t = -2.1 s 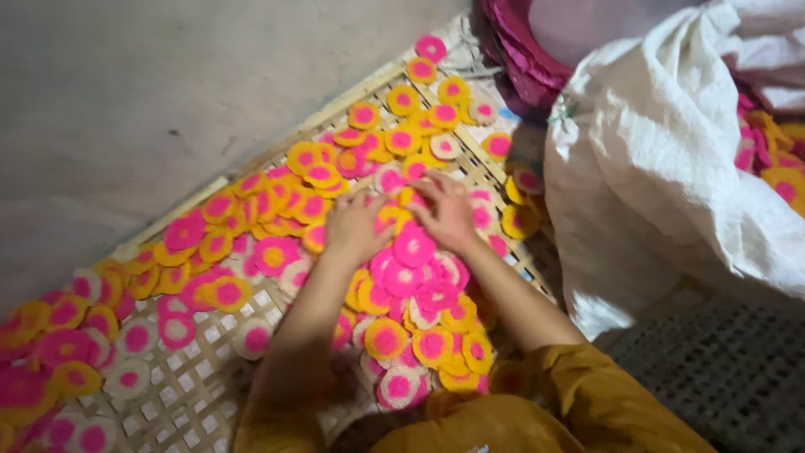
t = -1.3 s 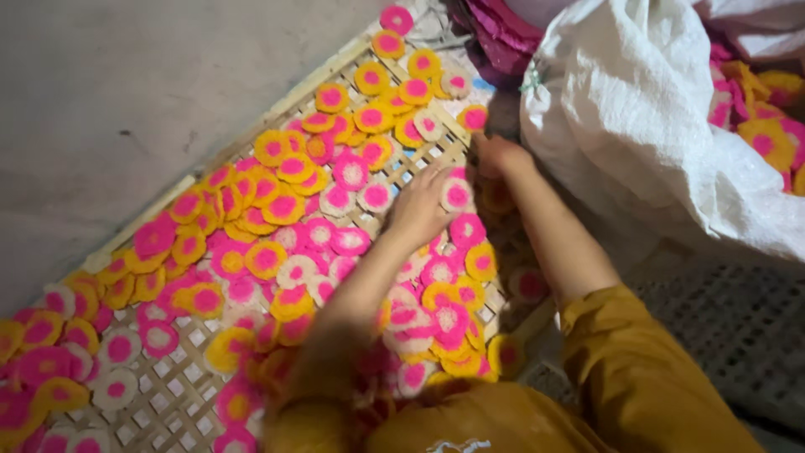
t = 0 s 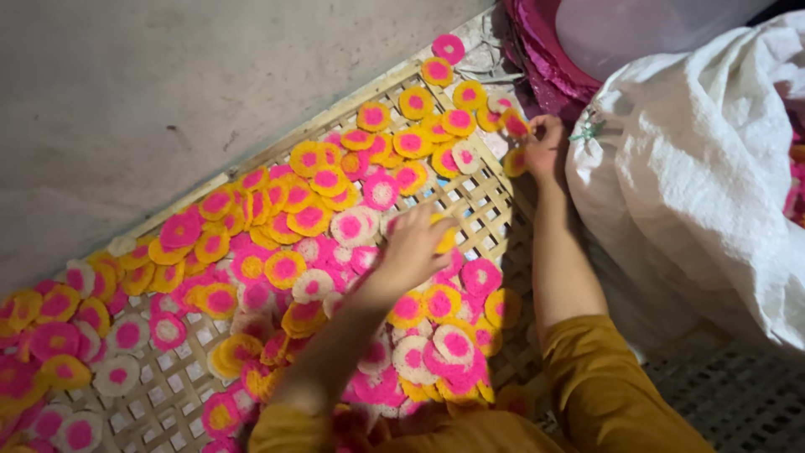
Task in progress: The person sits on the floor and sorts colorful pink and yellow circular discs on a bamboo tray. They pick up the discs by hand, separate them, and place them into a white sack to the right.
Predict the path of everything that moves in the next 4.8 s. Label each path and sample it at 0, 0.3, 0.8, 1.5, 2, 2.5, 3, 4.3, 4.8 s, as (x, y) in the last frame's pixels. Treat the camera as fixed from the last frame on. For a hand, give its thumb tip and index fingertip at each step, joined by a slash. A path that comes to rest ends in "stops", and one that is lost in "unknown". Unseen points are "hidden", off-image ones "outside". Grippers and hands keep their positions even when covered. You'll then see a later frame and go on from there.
pink disc: (448, 48) (448, 48) (448, 48) (448, 85) hidden hidden hidden hidden hidden
yellow disc with pink center: (436, 72) (436, 72) (436, 72) (439, 56) (452, 121) hidden hidden hidden hidden
yellow disc with pink center: (514, 125) (399, 206) hidden hidden hidden hidden hidden hidden hidden
stack of yellow discs: hidden hidden hidden hidden hidden hidden hidden outside (410, 440)
left hand: (449, 256)/(450, 222) (365, 261)/(363, 218) (397, 154)/(383, 120) (365, 180)/(350, 159) (370, 201)/(358, 173) (267, 199)/(260, 185) (313, 286)/(308, 264) outside/(283, 448) outside/(393, 417)
right hand: (521, 131)/(529, 120) (475, 161)/(469, 139) (470, 109)/(467, 108) (436, 96)/(441, 58) (456, 142)/(455, 137) (401, 137)/(400, 117) (341, 267)/(333, 240) (424, 409)/(410, 383) (424, 441)/(401, 415)

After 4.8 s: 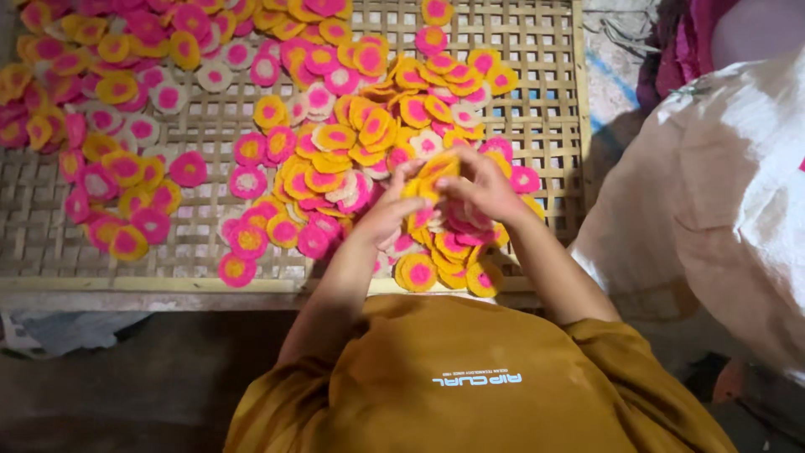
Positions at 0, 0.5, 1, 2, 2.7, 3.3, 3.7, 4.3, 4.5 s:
stack of yellow discs: (434, 180) (508, 173) outside outside outside outside outside hidden hidden
stack of pink discs: hidden hidden hidden (558, 163) (605, 112) (586, 160) (564, 162) outside outside
left hand: (422, 200)/(426, 168) (488, 156)/(506, 134) (496, 245)/(529, 183) (497, 143)/(511, 125) (446, 115)/(437, 106) (511, 146)/(514, 111) (551, 145)/(557, 140) (497, 221)/(524, 163) (487, 215)/(509, 174)
right hand: (446, 182)/(440, 160) (525, 171)/(500, 152) outside (589, 169)/(568, 145) (622, 108)/(614, 104) (617, 161)/(600, 137) (587, 157)/(591, 137) outside (611, 221)/(631, 193)

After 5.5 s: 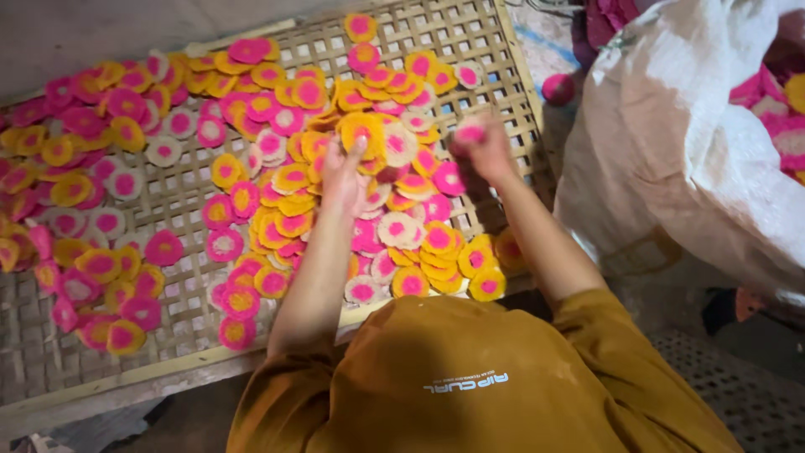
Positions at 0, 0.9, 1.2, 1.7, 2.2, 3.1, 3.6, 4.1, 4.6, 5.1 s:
handful of yellow and white discs: (374, 140) (623, 125) outside outside hidden hidden hidden hidden hidden hidden
handful of yellow and pink discs: hidden hidden (413, 172) (472, 153) outside outside outside outside outside hidden
handful of pink and yellow discs: hidden hidden hidden hidden (389, 121) (433, 141) (459, 161) (519, 169) (502, 180) (774, 96)
left hand: (363, 143)/(354, 129) (427, 210)/(440, 171) (395, 185)/(398, 164) (449, 154)/(439, 126) (426, 170)/(412, 115) (400, 141)/(409, 122) (421, 145)/(423, 131) (426, 145)/(422, 136) (445, 144)/(451, 124) (413, 218)/(418, 178)

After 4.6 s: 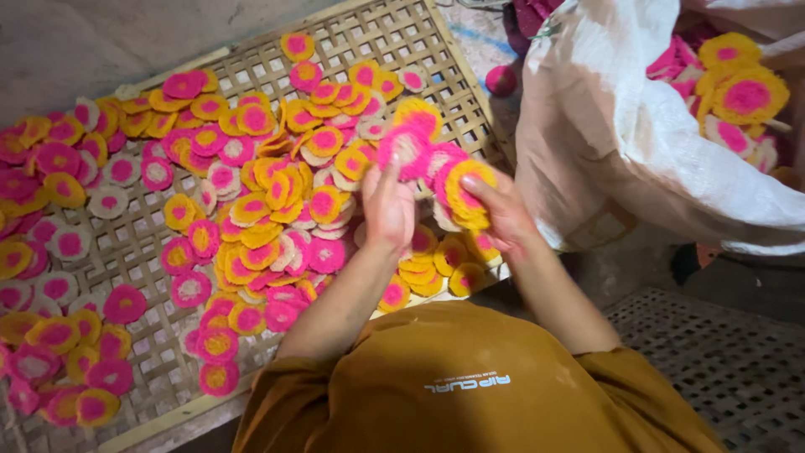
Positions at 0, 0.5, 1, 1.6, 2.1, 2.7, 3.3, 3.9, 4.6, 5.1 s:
handful of pink and yellow discs: (453, 182) (680, 68) hidden hidden hidden hidden hidden hidden hidden hidden
handful of pink and white discs: hidden (375, 223) (348, 213) (410, 196) (521, 157) (724, 84) (724, 84) hidden hidden hidden
handful of yellow discs: hidden hidden hidden hidden (422, 229) (393, 197) (436, 180) (625, 105) hidden hidden
left hand: (394, 155)/(397, 135) (379, 232)/(378, 191) (344, 216)/(336, 194) (392, 199)/(394, 176) (432, 288)/(444, 221) (384, 208)/(385, 192) (394, 187)/(404, 173) (361, 158)/(383, 140) (594, 55)/(619, 54) (452, 259)/(455, 229)
right hand: (468, 180)/(457, 162) (529, 170)/(541, 141) (430, 186)/(429, 165) (434, 207)/(430, 187) unknown

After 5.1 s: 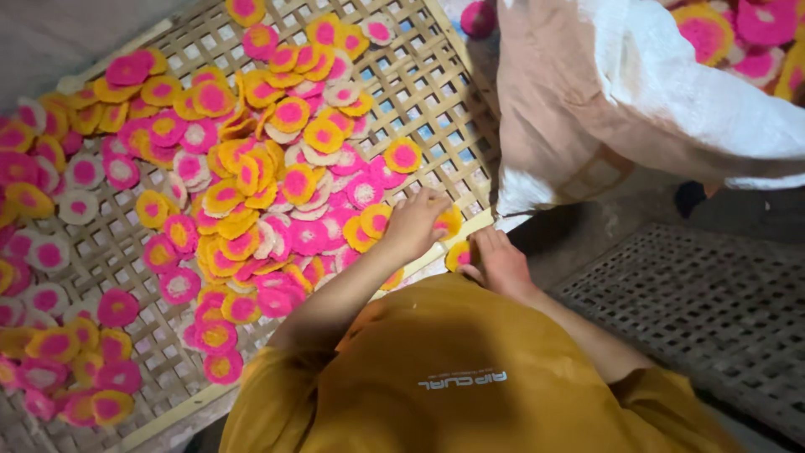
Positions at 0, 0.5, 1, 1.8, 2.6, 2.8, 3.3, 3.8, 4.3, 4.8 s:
stack of yellow discs: (443, 223) (354, 183) (426, 157) (696, 51) (696, 51) (696, 51) hidden hidden hidden hidden
stack of pink discs: hidden hidden hidden (356, 168) (355, 141) (433, 155) (702, 9) hidden hidden hidden
handful of white, pink and yellow discs: hidden hidden hidden hidden hidden hidden hidden (353, 171) (413, 153) (418, 181)
left hand: (444, 237)/(446, 205) (346, 185)/(352, 163) (389, 159)/(399, 122) (340, 164)/(345, 132) (350, 153)/(352, 136) (409, 155)/(413, 127) (338, 193)/(313, 154) (320, 200)/(316, 177) (285, 174)/(291, 139) (326, 150)/(327, 128)
right hand: (461, 270)/(472, 237) (414, 155)/(411, 142) (439, 165)/(438, 137) (375, 203)/(378, 163) (434, 237)/(436, 205) (450, 176)/(449, 151) (645, 80)/(689, 36) (348, 186)/(359, 167) (406, 157)/(405, 133) (416, 189)/(417, 179)

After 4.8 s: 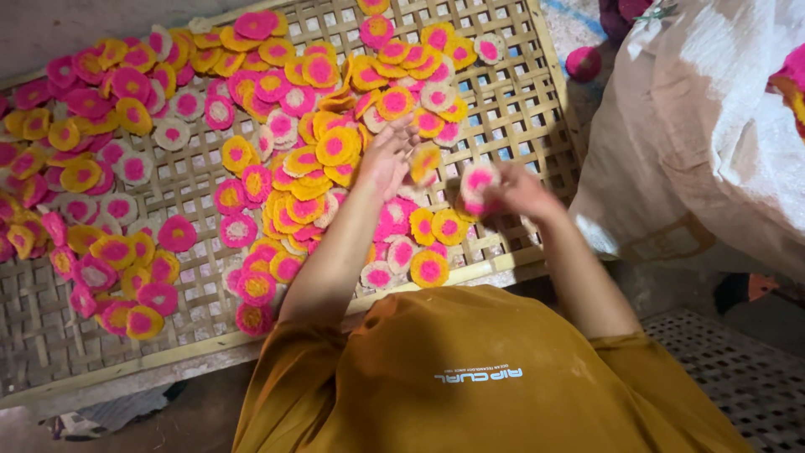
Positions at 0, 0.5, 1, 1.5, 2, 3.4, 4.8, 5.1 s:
handful of white, pink and yellow discs: (477, 186) (487, 174) (473, 166) (672, 141) hidden outside outside hidden
handful of mixed discs: hidden hidden hidden hidden hidden (453, 104) (716, 114) outside
left hand: (409, 130)/(414, 111) (411, 143)/(411, 130) (412, 146)/(412, 131) (448, 146)/(453, 118) (402, 190)/(407, 163) (390, 193)/(381, 183) (467, 158)/(465, 103) (382, 179)/(366, 140)
right hand: (480, 191)/(482, 181) (488, 174)/(490, 156) (483, 163)/(477, 145) (711, 169)/(732, 138) (447, 195)/(431, 169) (464, 133)/(466, 84) (762, 138)/(766, 104) (765, 119)/outside

